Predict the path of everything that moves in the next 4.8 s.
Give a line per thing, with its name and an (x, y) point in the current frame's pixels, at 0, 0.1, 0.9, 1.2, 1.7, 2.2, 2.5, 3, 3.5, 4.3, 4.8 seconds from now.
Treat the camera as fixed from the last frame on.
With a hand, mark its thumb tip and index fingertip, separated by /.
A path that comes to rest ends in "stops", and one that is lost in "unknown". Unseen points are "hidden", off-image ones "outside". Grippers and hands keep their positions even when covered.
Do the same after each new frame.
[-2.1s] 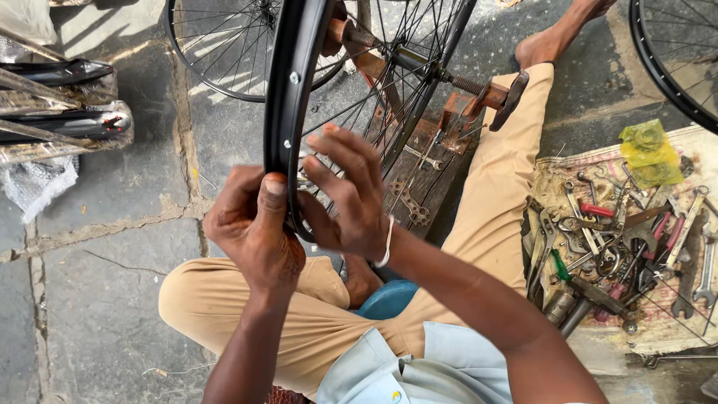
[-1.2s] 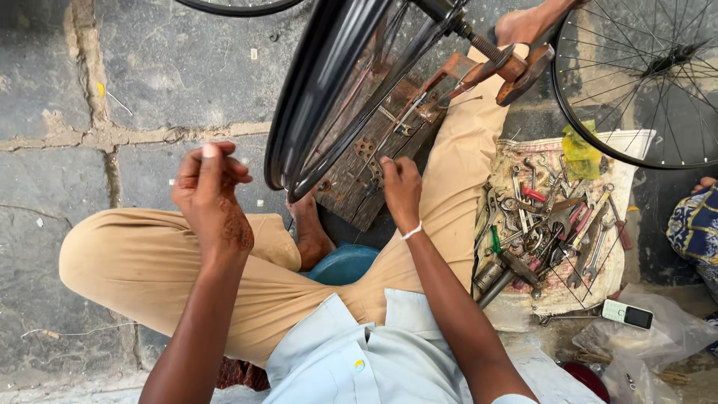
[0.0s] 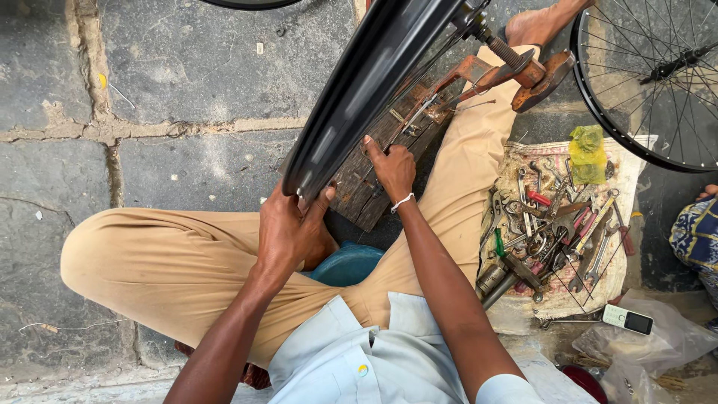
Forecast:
black spoked bicycle wheel: (376, 73) (377, 73) (407, 58) (362, 62) (383, 57) (400, 31) (427, 10) (425, 18) (409, 19) (436, 46) (395, 21)
round metal spoke key: hidden hidden hidden hidden hidden (337, 157) (326, 133) (333, 132) (327, 90) (369, 79) (339, 168)
left hand: (331, 191)/(314, 170) (331, 189)/(316, 172) (380, 115)/(344, 86) (322, 185)/(303, 165) (288, 201)/(271, 170) (303, 200)/(303, 177) (301, 154)/(297, 143) (295, 148)/(286, 121) (277, 117)/(271, 101) (330, 84)/(322, 69) (262, 182)/(242, 131)
right hand: (364, 140)/(388, 168) (364, 140)/(388, 167) (360, 137)/(383, 162) (357, 136)/(380, 163) (356, 135)/(379, 161) (336, 171)/(341, 144) (328, 174)/(315, 129) (317, 164)/(338, 139) (337, 142)/(336, 62) (348, 98)/(389, 64) (336, 190)/(347, 165)

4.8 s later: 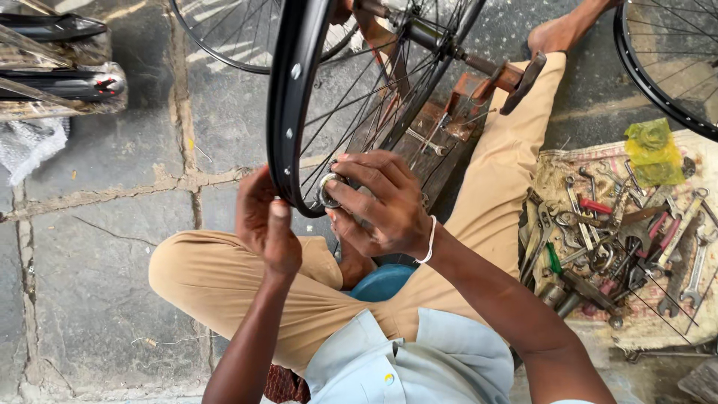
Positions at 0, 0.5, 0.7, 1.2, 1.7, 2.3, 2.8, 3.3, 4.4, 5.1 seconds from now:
black spoked bicycle wheel: (370, 67) (370, 63) (367, 63) (360, 56) (365, 57) (370, 62) (369, 67) (369, 58) (347, 110) (336, 96)
round metal spoke key: (330, 190) (299, 172) (299, 171) (320, 137) (304, 129) (304, 152) (316, 145) (314, 138) hidden (411, 253)
left hand: (271, 205)/(264, 169) (271, 182)/(283, 181) (271, 178)/(280, 164) (255, 171)/(248, 151) (267, 149)/(267, 135) (273, 162)/(272, 142) (281, 156)/(273, 128) (278, 155)/(278, 142) (290, 144)/(280, 97) (238, 185)/(276, 158)
right hand: (333, 208)/(331, 185) (309, 196)/(289, 166) (303, 172)/(292, 150) (323, 159)/(329, 135) (317, 159)/(297, 103) (291, 146)/(297, 130) (316, 170)/(307, 122) (306, 162)/(303, 128) outside (419, 283)/(404, 253)

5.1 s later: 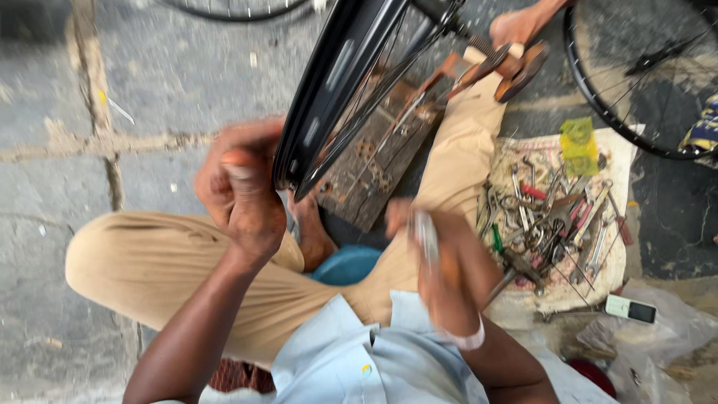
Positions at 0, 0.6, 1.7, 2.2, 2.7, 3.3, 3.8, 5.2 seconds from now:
black spoked bicycle wheel: (359, 73) (357, 90) (357, 85) (370, 62) (329, 87) (352, 67) (383, 47) (356, 98)
round metal spoke key: (423, 236) (380, 175) (363, 158) (362, 157) (352, 154) (343, 164) (325, 143) (325, 203)
left hand: (244, 158)/(277, 133) (225, 138)/(248, 145) (326, 185)/(319, 181) (383, 65)/(358, 6) (315, 184)/(298, 171) (278, 192)/(284, 172) (239, 140)/(275, 130) (333, 190)/(334, 170)
right hand: (431, 264)/(416, 236) (377, 181)/(381, 175) (361, 164)/(363, 157) (358, 165)/(362, 155) (350, 165)/(352, 157) (347, 173)/(353, 158) (316, 164)/(311, 130) (329, 197)/(323, 187)

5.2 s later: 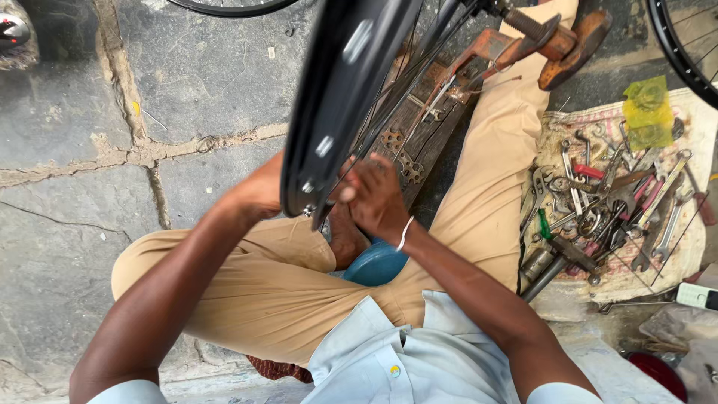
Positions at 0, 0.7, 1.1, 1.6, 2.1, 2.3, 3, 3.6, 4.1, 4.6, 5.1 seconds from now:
black spoked bicycle wheel: (370, 79) (366, 73) (383, 68) (382, 73) (392, 36) (392, 21) (384, 43) (377, 76) (385, 93) (439, 83) (395, 68)
round metal spoke key: (347, 193) (346, 178) (341, 188) (331, 206) (335, 186) (337, 148) (329, 184) (352, 202) (355, 198) (357, 194) (359, 190)
left hand: (349, 192)/(351, 164) (347, 186)/(329, 156) (306, 172)/(322, 158) (316, 189)/(335, 167) (283, 145)/(291, 154) (279, 201)/(296, 187) (296, 209)/(289, 173) (321, 195)/(335, 187) (356, 183)/(339, 173) (323, 188)/(355, 190) (360, 186)/(335, 168)
right hand: (351, 186)/(343, 176) (351, 171)/(352, 158) (341, 190)/(343, 176) (322, 219)/(331, 208) (329, 199)/(331, 168) (322, 169)/(320, 131) (347, 190)/(326, 160) (355, 209)/(353, 180) (356, 172)/(355, 162) (341, 223)/(330, 216) (366, 192)/(367, 173)

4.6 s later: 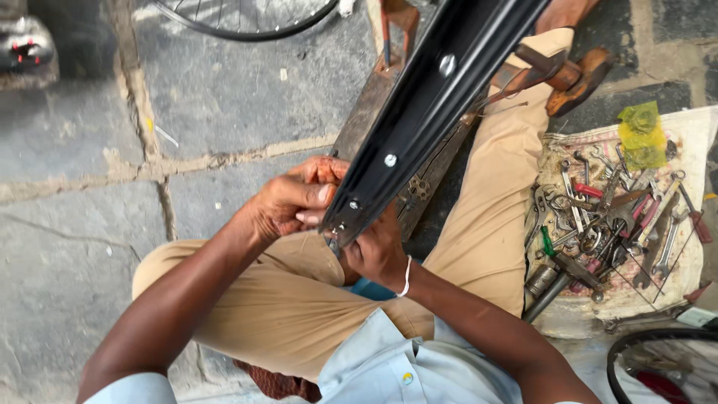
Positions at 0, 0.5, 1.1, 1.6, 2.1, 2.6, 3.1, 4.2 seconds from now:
black spoked bicycle wheel: (432, 95) (390, 83) (450, 12) outside (449, 28) (385, 50) (383, 67) (373, 74)
round metal spoke key: (355, 202) (357, 198) (365, 159) (382, 71) (451, 73) (408, 130) (389, 154) (385, 147)
left hand: (324, 193)/(354, 196) (358, 194)/(334, 177) (301, 149)/(296, 125) (339, 103)/(330, 66) (312, 144)/(312, 105) (266, 144)/(286, 148) (291, 150)/(307, 158) (318, 200)/(309, 179)
right hand: (341, 229)/(330, 222) (364, 200)/(365, 181) (351, 120)/(359, 110) (387, 77)/(398, 42) (446, 112)/(453, 86) (425, 158)/(419, 165) (385, 165)/(388, 154) (380, 155)/(385, 146)

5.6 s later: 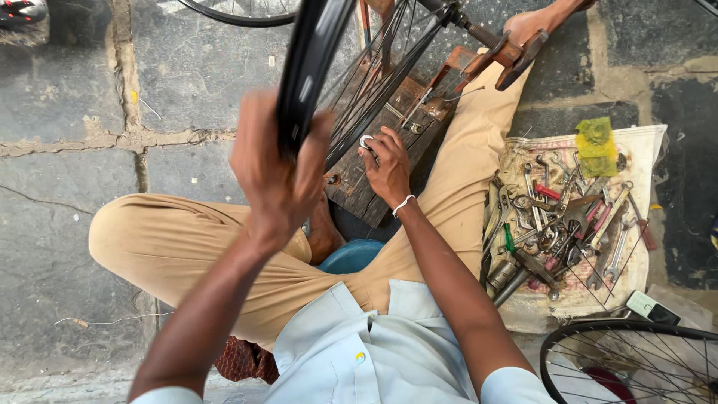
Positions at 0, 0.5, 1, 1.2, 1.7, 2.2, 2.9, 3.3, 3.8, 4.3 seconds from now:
black spoked bicycle wheel: (359, 62) (351, 65) (362, 63) (374, 43) outside outside outside outside outside outside
round metal spoke key: (366, 143) (361, 140) (332, 163) hidden hidden hidden hidden hidden hidden (419, 24)
left hand: (324, 113)/(304, 103) (319, 172)/(305, 162) (269, 179)/(290, 166) (278, 171)/(294, 164) (349, 103)/(317, 37) (355, 83)/(298, 8) (341, 116)/(337, 32) (344, 107)/(307, 79) (341, 123)/(319, 79) (257, 103)/outside
right hand: (361, 149)/(366, 142) (355, 148)/(363, 140) (328, 182)/(337, 159) (312, 148)/(318, 129) (321, 86)/outside (322, 44)/(366, 3) (345, 96)/(357, 63) (365, 54)/outside (361, 26)/outside (409, 68)/(434, 40)

